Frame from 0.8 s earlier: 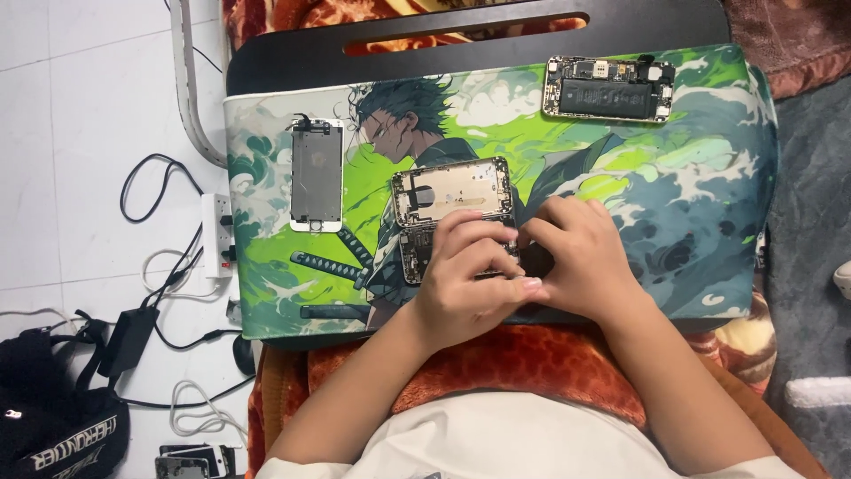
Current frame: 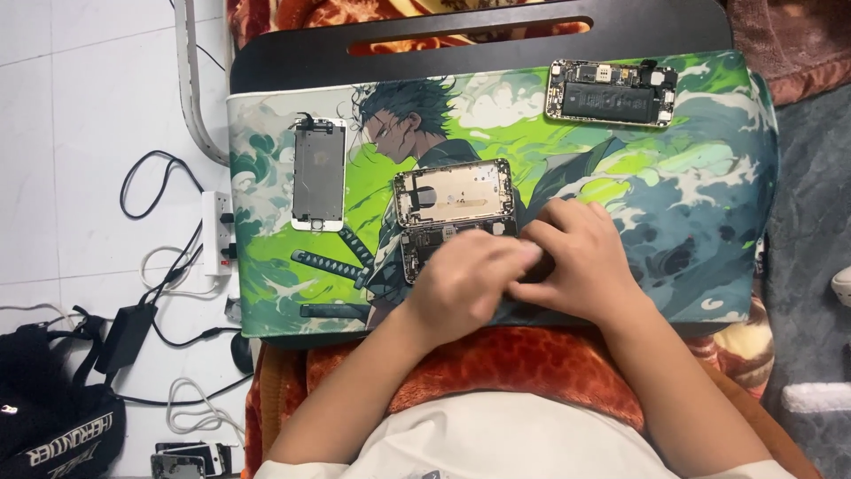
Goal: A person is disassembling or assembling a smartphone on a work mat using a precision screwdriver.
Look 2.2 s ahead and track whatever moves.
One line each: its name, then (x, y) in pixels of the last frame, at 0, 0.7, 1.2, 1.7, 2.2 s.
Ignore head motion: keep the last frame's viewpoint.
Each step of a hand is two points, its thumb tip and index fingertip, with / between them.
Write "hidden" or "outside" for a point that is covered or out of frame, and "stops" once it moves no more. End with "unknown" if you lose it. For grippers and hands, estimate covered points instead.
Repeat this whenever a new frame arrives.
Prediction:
left hand: (513, 260)/(535, 250) (454, 194)/(435, 156) (453, 198)/(420, 162) (458, 203)/(422, 170) (458, 203)/(420, 172)
right hand: (509, 272)/(531, 248) (499, 270)/(528, 249) (499, 242)/(511, 227) (471, 206)/(476, 200) (472, 209)/(473, 204)

